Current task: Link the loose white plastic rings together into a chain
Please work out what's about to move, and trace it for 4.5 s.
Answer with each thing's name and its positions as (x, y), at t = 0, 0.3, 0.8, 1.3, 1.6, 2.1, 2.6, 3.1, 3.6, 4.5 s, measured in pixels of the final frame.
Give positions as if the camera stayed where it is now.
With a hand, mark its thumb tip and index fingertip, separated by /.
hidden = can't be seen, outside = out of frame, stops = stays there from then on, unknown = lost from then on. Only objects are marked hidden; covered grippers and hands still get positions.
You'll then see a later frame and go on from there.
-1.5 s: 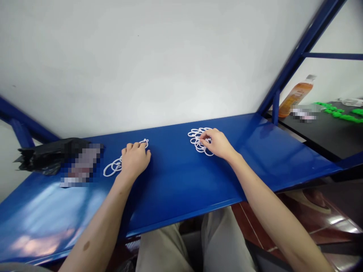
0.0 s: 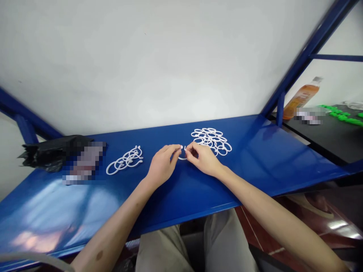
white plastic ring: (183, 153) (184, 156) (208, 138) hidden hidden hidden hidden hidden hidden hidden
white plastic ring: (134, 161) (134, 161) (152, 159) (168, 158) (168, 156) (180, 156) (181, 162) (197, 136) (200, 136) hidden
white plastic ring: (134, 153) (134, 153) (134, 153) (134, 153) (134, 153) (134, 153) (134, 153) (139, 152) (143, 151) (174, 154)
white plastic ring: (128, 158) (128, 158) (128, 158) (128, 158) (128, 158) (128, 158) (128, 158) hidden hidden (171, 158)
white plastic ring: (120, 163) (120, 163) (120, 163) (120, 163) (120, 163) (120, 163) (120, 163) hidden hidden (169, 160)
left hand: (180, 151)/(182, 147) (180, 153)/(182, 155) (155, 142)/(148, 146) (170, 159)/(174, 154) (171, 156)/(176, 155) (179, 149)/(180, 146) (181, 155)/(181, 158) (142, 148)/(138, 145) (141, 150)/(143, 148) (176, 150)/(174, 147)
right hand: (187, 153)/(188, 155) (186, 152)/(186, 156) (203, 135)/(202, 137) (199, 138)/(200, 141) (200, 137)/(201, 142) (183, 154)/(184, 152) (182, 159)/(183, 162) (199, 134)/(200, 136) (202, 133)/(202, 136) (178, 151)/(177, 152)

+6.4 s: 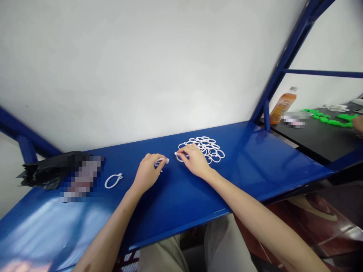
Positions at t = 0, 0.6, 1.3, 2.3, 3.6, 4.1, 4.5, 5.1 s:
white plastic ring: (181, 156) (195, 147) (192, 145) hidden hidden hidden hidden hidden
white plastic ring: (162, 162) (163, 164) (164, 164) (168, 162) (178, 167) (172, 164) (173, 168) (195, 146)
left hand: (166, 160)/(166, 162) (168, 163)/(168, 164) (170, 163)/(171, 165) (172, 165)/(171, 159) (166, 160)/(168, 159) (169, 158)/(167, 159) (169, 161)/(167, 161) (161, 171)/(165, 161)
right hand: (179, 153)/(177, 155) (193, 145)/(191, 145) (189, 144)/(188, 144) (172, 163)/(172, 161) (174, 162)/(172, 162) (173, 159)/(166, 158) (172, 165)/(166, 165) (194, 143)/(192, 142)

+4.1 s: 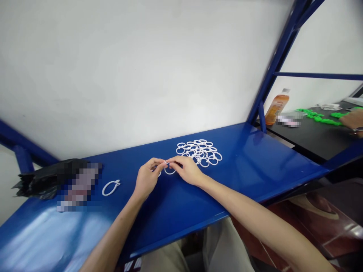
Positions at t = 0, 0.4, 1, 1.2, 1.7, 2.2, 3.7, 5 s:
white plastic ring: (170, 168) (171, 173) (193, 149) (191, 148) hidden hidden hidden hidden
white plastic ring: hidden hidden (158, 173) (160, 172) (164, 171) (170, 169) (202, 145) hidden
white plastic ring: (110, 188) (110, 188) (110, 188) (110, 188) (110, 188) (110, 188) (112, 185) (167, 164)
left hand: (166, 162)/(165, 163) (166, 166)/(165, 166) (159, 176)/(163, 165) (160, 174)/(165, 165) (164, 176)/(166, 165) (169, 166)/(169, 165) (147, 166)/(140, 166) (163, 160)/(166, 162)
right hand: (170, 163)/(164, 163) (170, 169)/(164, 170) (191, 147)/(189, 145) (189, 145)/(188, 146) (187, 150)/(185, 151) (172, 166)/(170, 166) (201, 142)/(199, 142) (172, 163)/(167, 157)

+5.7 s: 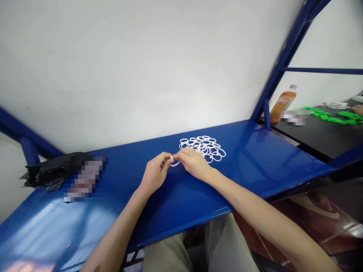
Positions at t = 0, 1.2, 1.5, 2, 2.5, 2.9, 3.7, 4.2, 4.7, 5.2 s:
left hand: (172, 159)/(173, 159) (168, 164)/(166, 159) stops
right hand: (179, 157)/(174, 159) (194, 144)/(200, 136) (195, 144)/(202, 136) (196, 142)/(203, 135) (189, 148)/(195, 138) (190, 150)/(195, 144) (182, 156)/(186, 146) (183, 157)/(189, 151) (180, 157)/(184, 146) (180, 155)/(182, 148)

